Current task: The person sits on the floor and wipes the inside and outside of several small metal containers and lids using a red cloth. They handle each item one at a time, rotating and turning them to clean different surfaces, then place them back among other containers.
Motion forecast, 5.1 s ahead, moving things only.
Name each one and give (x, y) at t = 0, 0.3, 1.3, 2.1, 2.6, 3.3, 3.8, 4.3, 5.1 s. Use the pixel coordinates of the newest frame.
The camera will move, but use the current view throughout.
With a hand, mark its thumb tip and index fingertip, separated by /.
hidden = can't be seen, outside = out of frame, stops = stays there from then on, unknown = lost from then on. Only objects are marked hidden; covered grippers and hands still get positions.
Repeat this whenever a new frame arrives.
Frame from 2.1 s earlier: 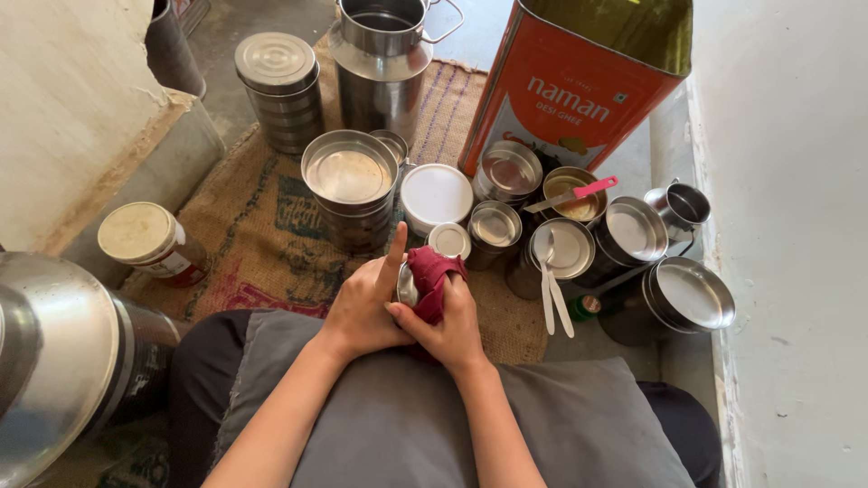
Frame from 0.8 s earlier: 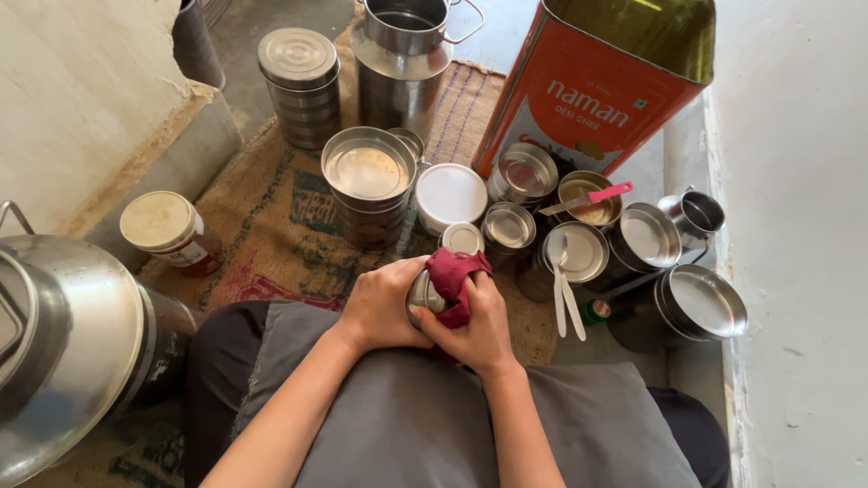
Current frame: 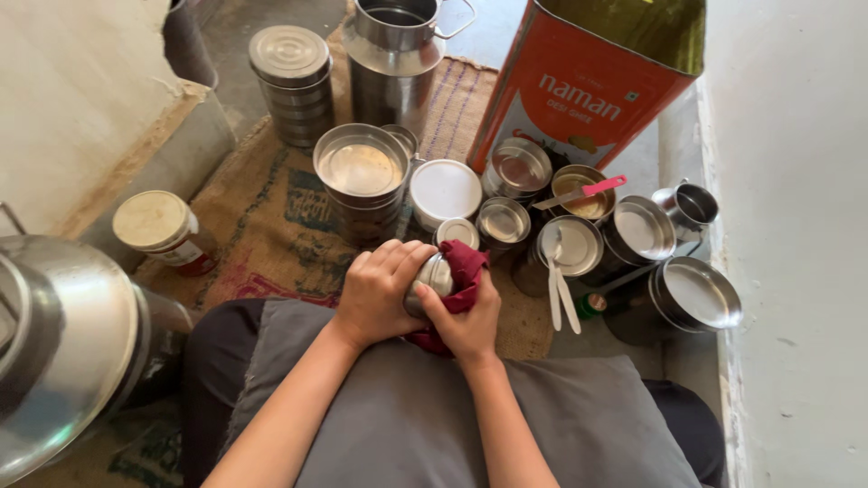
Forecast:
red cloth: (460, 282) (461, 286) (450, 333) (439, 335) (435, 334) (406, 303) (423, 337) (423, 296) (446, 309)
steel turmeric container: (420, 282) (420, 289) (432, 301) (460, 288) (467, 282) (518, 291) (505, 283) stops
steel lid of turmeric container: (439, 277) (438, 282) (430, 262) (450, 255) (460, 254) (528, 283) (485, 251) (378, 249) (404, 257)
left hand: (432, 306)/(431, 247) (432, 310)/(430, 249) (445, 306)/(459, 235) (472, 259)/(456, 231) (485, 297)/(468, 219) (520, 315)/(546, 259) (516, 285)/(495, 225) (329, 216)/(391, 226) (376, 231)/(418, 239)
right hand: (422, 287)/(451, 249) (420, 295)/(450, 253) (474, 296)/(427, 268) (488, 272)/(464, 265) (498, 272)/(469, 252) (410, 287)/(436, 283) (433, 287)/(434, 274) (441, 285)/(445, 274) (394, 321)/(393, 303)

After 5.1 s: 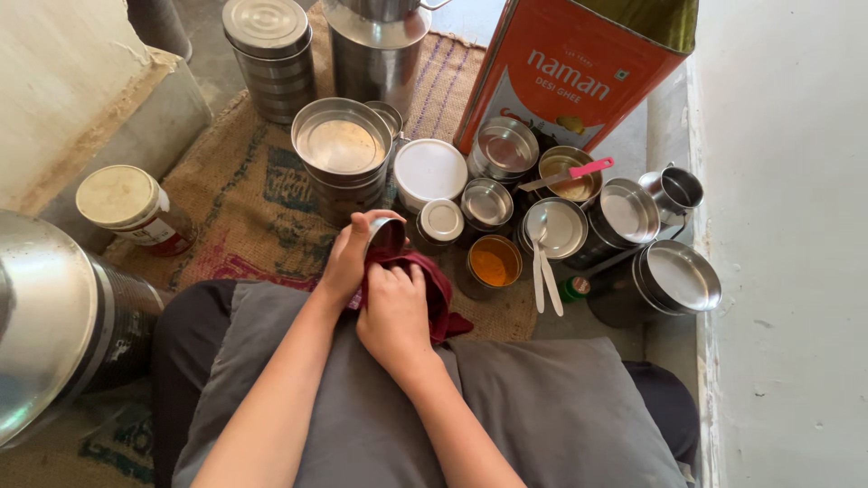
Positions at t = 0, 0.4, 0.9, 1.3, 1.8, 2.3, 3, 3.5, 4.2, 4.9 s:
red cloth: (429, 293) (401, 276) (389, 273) (387, 297) (440, 313) (391, 284) (392, 280) (388, 286) (440, 297) (375, 282)
steel lid of turmeric container: (384, 240) (386, 235) (396, 244) (400, 249) (406, 249) (403, 240) (406, 240) (406, 248) (425, 226) (496, 253)
left hand: (354, 212)/(399, 221) (355, 207)/(404, 232) (376, 223)/(413, 228) (390, 230)/(415, 239) (416, 245)/(423, 232) (395, 224)/(415, 228) (394, 224)/(420, 230) (395, 232)/(416, 239) (402, 205)/(405, 212) (474, 272)/(460, 234)
right hand: (375, 305)/(374, 287) (379, 306)/(373, 254) (385, 301)/(394, 267) (389, 306)/(381, 292) (390, 288)/(395, 250) (392, 302)/(393, 245) (395, 301)/(392, 266) (386, 311)/(392, 291) (390, 303)/(394, 276) (386, 295)/(388, 275)

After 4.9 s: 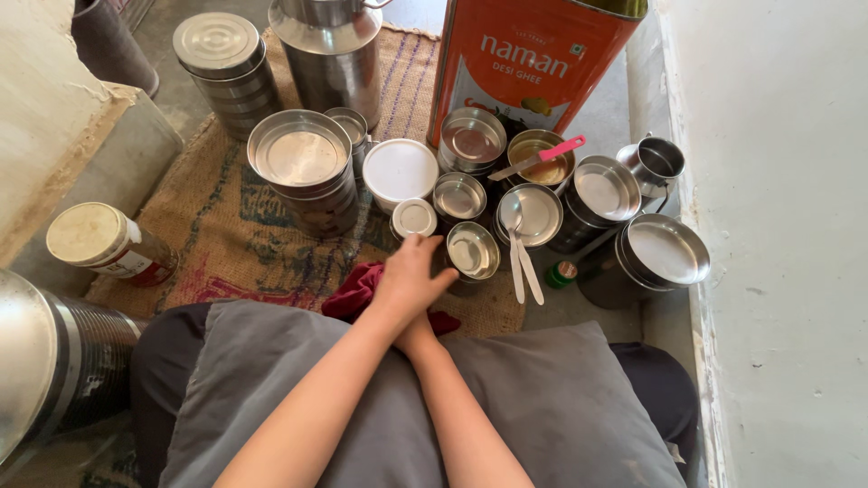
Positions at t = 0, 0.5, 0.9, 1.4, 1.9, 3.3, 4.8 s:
red cloth: (358, 291) (434, 320) (369, 307) (369, 314) (369, 314) (369, 314) (388, 285)
tiny steel container: (414, 229) (416, 232) (398, 249) (397, 267) (390, 260) (399, 244) (397, 237)
tiny steel lid: (414, 218) (414, 221) (379, 243) (390, 256) (383, 249) (366, 222) (362, 250)
left hand: (453, 273)/(436, 236) (420, 257)/(424, 201) (387, 270)/(379, 212) (402, 279)/(396, 234) (405, 267)/(386, 231) (381, 215)/(371, 215) (351, 230)/(372, 245)
right hand: (372, 303)/(373, 283) (380, 281)/(383, 288) (378, 282)/(420, 251) (370, 291)/(406, 244) (367, 286)/(400, 241) (379, 260)/(412, 225) (373, 302)/(365, 280)

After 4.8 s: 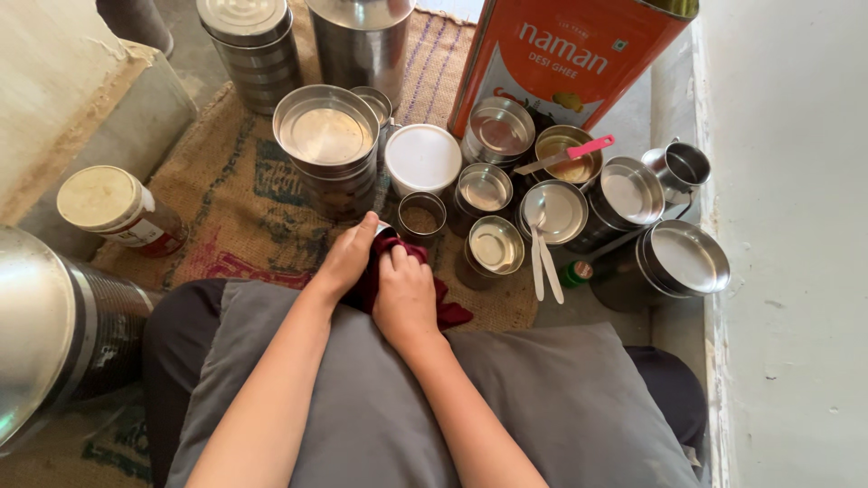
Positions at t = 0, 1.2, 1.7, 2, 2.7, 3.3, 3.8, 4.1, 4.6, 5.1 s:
red cloth: (404, 271) (382, 284) (394, 289) (394, 294) (370, 286) (378, 261) (364, 261) (373, 264) (361, 262) (386, 264)
tiny steel lid: (381, 233) (379, 226) (424, 210) (426, 208) (419, 210) stops
plastic jar with cream lid: (118, 210) (118, 210) (118, 210) (118, 210) (103, 210) (300, 238) (326, 259) (340, 257) (335, 261) (347, 263)
left hand: (370, 212)/(388, 229) (370, 195)/(365, 200) (403, 194)/(403, 189) (424, 205)/(395, 183) (154, 195)/(23, 206) (313, 269)/(238, 155) (343, 289)/(336, 181) (350, 287)/(334, 177) (341, 294)/(343, 183) (347, 295)/(342, 183)
right hand: (388, 287)/(382, 264) (392, 299)/(389, 275) (399, 302)/(397, 278) (401, 301)/(399, 274) (395, 300)/(393, 268) (394, 266)/(398, 238) (343, 294)/(345, 258) (352, 282)/(363, 270) (354, 290)/(351, 267) (366, 282)/(378, 284)

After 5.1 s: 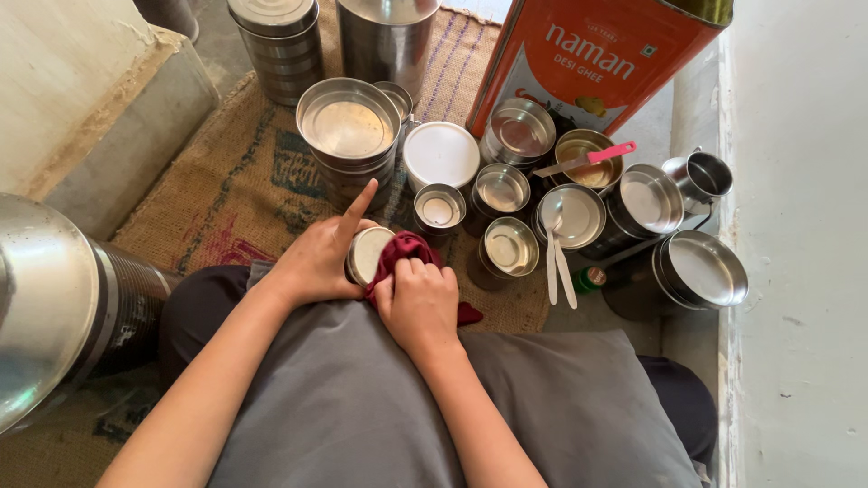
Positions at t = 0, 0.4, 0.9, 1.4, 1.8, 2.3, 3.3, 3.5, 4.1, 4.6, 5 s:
red cloth: (408, 260) (400, 282) (405, 267) (404, 261) (409, 268) (408, 263) (415, 268) (405, 263) (403, 260) (405, 259) (410, 263)
plastic jar with cream lid: (373, 258) (367, 250) (355, 245) (359, 246) (359, 252) (346, 236) (361, 254) (354, 258) (350, 249) (354, 249) (364, 267)
left hand: (369, 289)/(371, 178) (368, 279)/(359, 170) (358, 277)/(368, 191) (362, 277)/(373, 205) (361, 280)/(355, 204) (370, 261)/(331, 189) (368, 288)/(364, 212) (361, 290)/(366, 217) (358, 285)/(349, 208) (359, 291)/(359, 204) (373, 301)/(373, 220)
right hand: (388, 277)/(400, 280) (408, 274)/(414, 278) (373, 287)/(380, 253) (385, 289)/(389, 272) (386, 294)/(395, 279) (387, 296)/(384, 268) (389, 295)/(391, 264) (388, 294)/(390, 276) (393, 298)/(384, 272) (392, 294)/(390, 267) (375, 308)/(383, 246)

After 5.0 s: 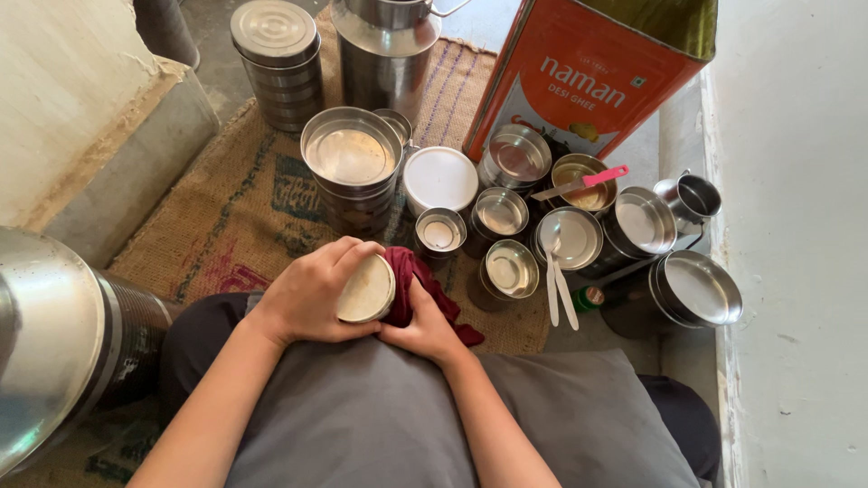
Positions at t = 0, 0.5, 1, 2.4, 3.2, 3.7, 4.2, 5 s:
plastic jar with cream lid: (368, 287) (364, 279) (367, 272) (395, 230) (389, 221) (391, 219) (395, 218) (395, 289)
left hand: (377, 322)/(377, 242) (378, 309)/(366, 231) (378, 300)/(361, 226) (395, 263)/(405, 205) (393, 251)/(401, 206) (395, 247)/(404, 201) (399, 249)/(411, 199) (412, 318)/(397, 252)
right hand: (377, 327)/(384, 266) (372, 320)/(386, 274) (381, 306)/(393, 283) (388, 311)/(401, 305) (387, 309)/(401, 303) (387, 310)/(401, 302) (388, 312)/(402, 305) (377, 320)/(401, 262)

